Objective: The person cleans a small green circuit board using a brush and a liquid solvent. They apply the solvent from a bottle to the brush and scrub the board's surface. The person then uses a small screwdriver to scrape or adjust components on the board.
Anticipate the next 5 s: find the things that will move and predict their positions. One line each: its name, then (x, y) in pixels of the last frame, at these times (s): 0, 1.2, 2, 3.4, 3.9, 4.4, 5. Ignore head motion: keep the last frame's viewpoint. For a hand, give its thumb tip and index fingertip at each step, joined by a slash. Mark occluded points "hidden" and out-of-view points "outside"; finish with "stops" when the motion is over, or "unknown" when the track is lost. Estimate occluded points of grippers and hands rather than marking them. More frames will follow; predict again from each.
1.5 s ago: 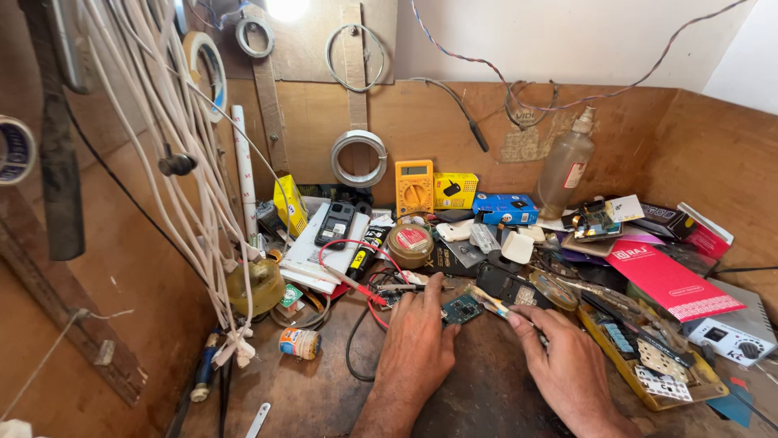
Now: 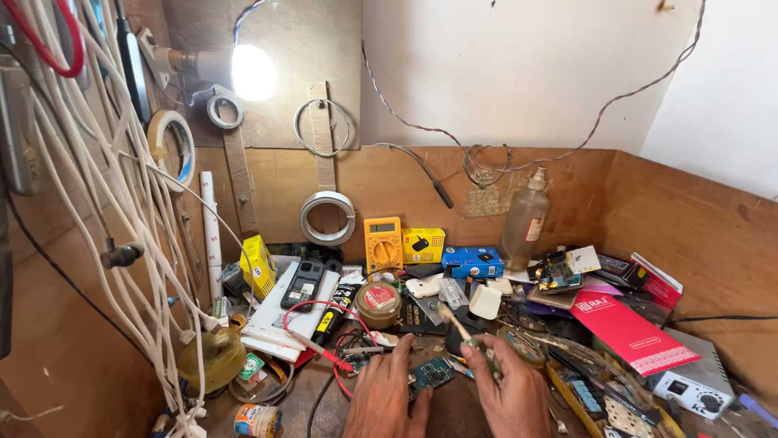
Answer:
translucent plastic solvent bottle: (524, 224) (524, 224) (509, 225) (363, 370) (374, 346) (394, 341) (390, 365)
beige nozzle bottle cap: (537, 179) (537, 179) (512, 171) (355, 316) hidden hidden hidden
worn white and green toothbrush: (468, 337) (531, 311) (565, 328) (512, 344) (365, 272) (387, 279) (487, 319)
small green circuit board: (429, 375) hidden (443, 382) stops
left hand: (424, 394)/(404, 334) (571, 208)/(514, 175) (527, 215)/(486, 188) (390, 370)/(351, 318) (394, 355)/(362, 302) (419, 344)/(391, 299) (440, 372)/(435, 318)
right hand: (471, 349)/(478, 343) (528, 323)/(535, 316) (561, 347)/(569, 340) (509, 360)/(520, 341) (352, 299)/(376, 291) (376, 304)/(394, 279) (461, 336)/(466, 341)

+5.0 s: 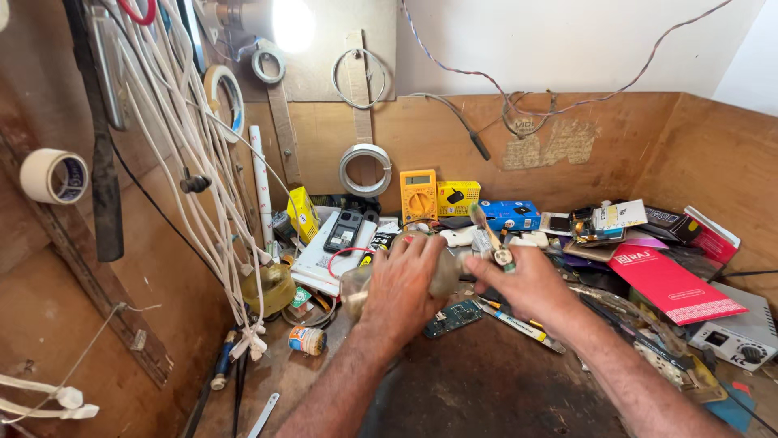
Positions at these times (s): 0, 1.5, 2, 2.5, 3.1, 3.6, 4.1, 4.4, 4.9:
translucent plastic solvent bottle: (395, 282) (383, 291) (386, 290) (386, 289) (384, 290) (383, 283) (379, 274) stops
beige nozzle bottle cap: hidden (454, 280) (470, 273) (541, 260) stops
worn white and green toothbrush: (498, 247) (489, 261) (494, 256) (575, 246) (514, 290) (494, 284) (477, 289) (479, 292) (483, 286)
left hand: (446, 296)/(442, 241) (423, 309)/(423, 250) (420, 307)/(421, 248) (418, 312)/(418, 247) (417, 310)/(415, 248) (412, 305)/(421, 252) (410, 300)/(431, 255) (413, 298)/(434, 257) (408, 299)/(427, 250)
right hand: (469, 261)/(476, 269) (458, 277)/(466, 272) (460, 287)/(462, 269) (542, 266)/(551, 268) (521, 303)/(529, 283) (499, 293)/(502, 278) (487, 299)/(477, 278) (490, 302)/(476, 281) (495, 295)/(484, 276)

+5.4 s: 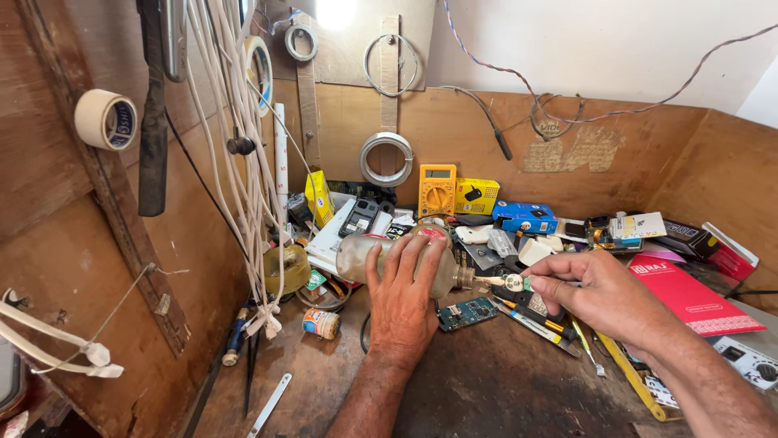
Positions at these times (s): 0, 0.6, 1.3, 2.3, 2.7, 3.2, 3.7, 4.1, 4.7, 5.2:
translucent plastic solvent bottle: (399, 263) (398, 266) (395, 264) (493, 194) (505, 199) (493, 217) (487, 230) (479, 234) (470, 237) (464, 241)
beige nozzle bottle cap: (565, 263) (565, 263) (565, 263) hidden hidden (577, 219) (561, 200) (544, 212) (539, 218) (532, 228)
worn white and green toothbrush: (513, 282) (516, 287) (528, 295) (620, 251) (565, 252) (597, 211) (578, 186) (572, 192) (570, 198) (558, 210)
left hand: (421, 298)/(442, 238) (420, 295)/(442, 240) (421, 298)/(437, 237) (541, 186)/(475, 155) (547, 209)/(487, 174) (522, 246)/(479, 192) (521, 265)/(495, 199) (522, 265)/(503, 196) (515, 267)/(503, 199) (509, 271)/(502, 206)
right hand: (528, 281)/(527, 284) (534, 287)/(531, 291) (549, 294)/(548, 309) (614, 277)/(600, 270) (554, 272)/(565, 254) (569, 229)/(577, 226) (556, 216)/(548, 196) (540, 201)/(541, 200) (539, 212)/(537, 213) (534, 221)/(534, 228)

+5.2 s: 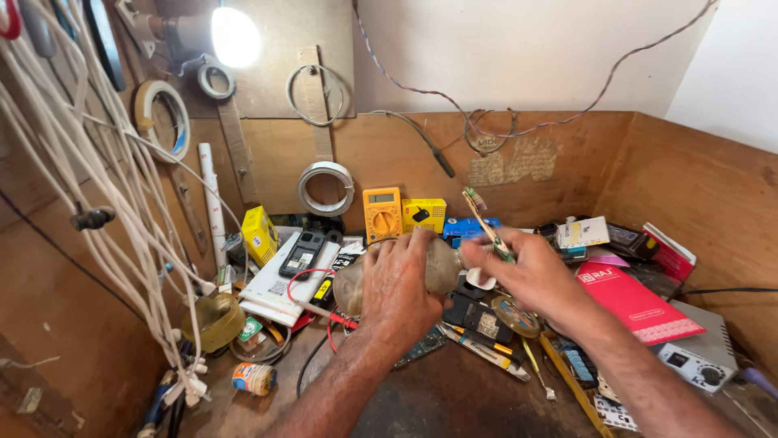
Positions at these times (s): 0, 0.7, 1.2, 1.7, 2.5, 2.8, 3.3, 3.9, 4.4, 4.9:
translucent plastic solvent bottle: (399, 276) (403, 282) (423, 206) (522, 209) (511, 220) stops
beige nozzle bottle cap: (468, 255) (474, 260) (425, 136) (528, 145) (505, 169) stops
worn white and green toothbrush: (492, 235) (487, 239) (560, 286) (576, 299) (567, 291) (503, 290) (458, 338) (436, 353) (420, 359) (440, 340)
left hand: (447, 303)/(433, 236) (452, 312)/(435, 243) (464, 202)/(401, 183) (555, 190)/(505, 186) (521, 209)/(481, 192) (424, 337)/(407, 301) (405, 375)/(387, 325) (405, 369)/(374, 309) (403, 370)/(374, 311) (406, 372)/(379, 314)
right hand: (468, 249)/(472, 254) (462, 259)/(470, 265) (541, 284)/(537, 288) (556, 293)/(560, 289) (550, 287)/(549, 291) (512, 292)/(509, 295) (455, 346)/(469, 335) (441, 372)/(432, 341) (438, 372)/(425, 342) (437, 367)/(431, 343)

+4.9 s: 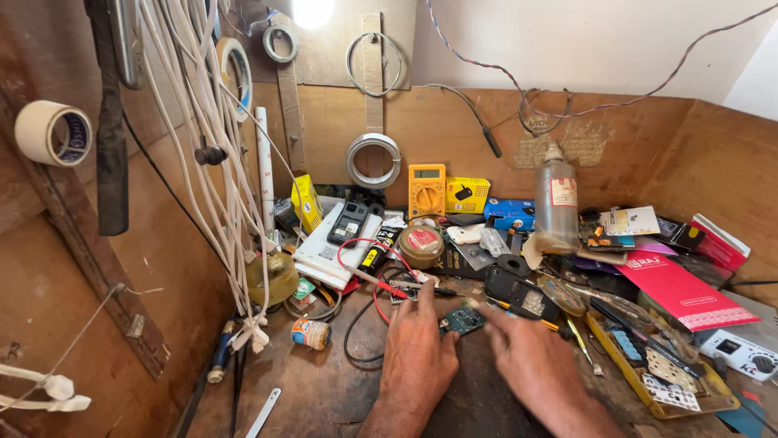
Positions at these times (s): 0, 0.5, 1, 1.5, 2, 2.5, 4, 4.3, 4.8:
worn white and green toothbrush: (486, 311) (486, 321) (475, 332) (475, 328) (483, 311) (470, 321) (480, 347) (474, 347) (490, 343)
left hand: (454, 338)/(430, 280) (452, 337)/(426, 280) (452, 335)/(427, 280) (452, 336)/(428, 283) (454, 338)/(429, 283) (449, 338)/(425, 284) (441, 339)/(418, 293) (443, 340)/(422, 294) (454, 342)/(443, 306)
right hand: (484, 336)/(476, 314) (492, 348)/(482, 318) (492, 350)/(481, 320) (489, 348)/(480, 321) (485, 338)/(479, 314) (477, 341)/(468, 312) (489, 360)/(476, 334) (471, 352)/(458, 325) (486, 350)/(479, 318)

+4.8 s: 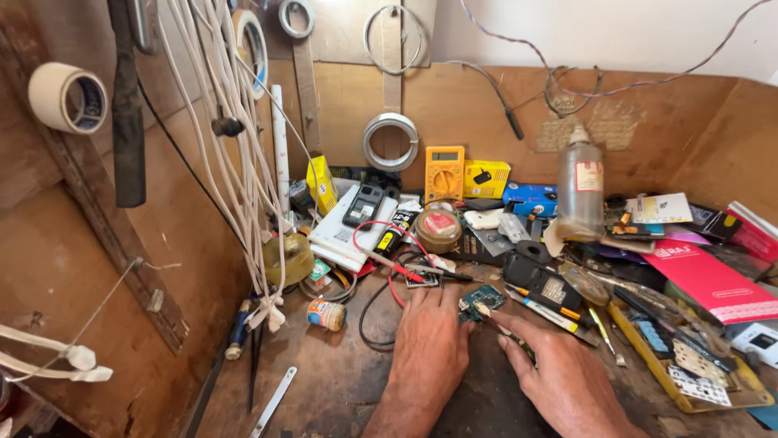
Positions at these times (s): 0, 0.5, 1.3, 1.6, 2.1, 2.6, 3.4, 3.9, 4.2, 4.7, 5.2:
worn white and green toothbrush: (504, 331) (487, 318) (499, 314) (505, 305) (508, 310) (507, 312) (491, 325) (498, 321) (503, 314) (513, 308) (510, 300)
left hand: (467, 329)/(457, 292) (460, 324)/(438, 275) (461, 326)/(436, 279) stops
right hand: (501, 338)/(493, 306) (495, 324)/(487, 300) (500, 322)/(492, 300) (503, 324)/(497, 300) (509, 332)/(499, 304) (503, 330)/(495, 302) (496, 326)/(488, 300) (505, 328)/(500, 304) (505, 332)/(503, 309) (507, 327)/(502, 304) (506, 321)/(500, 298)

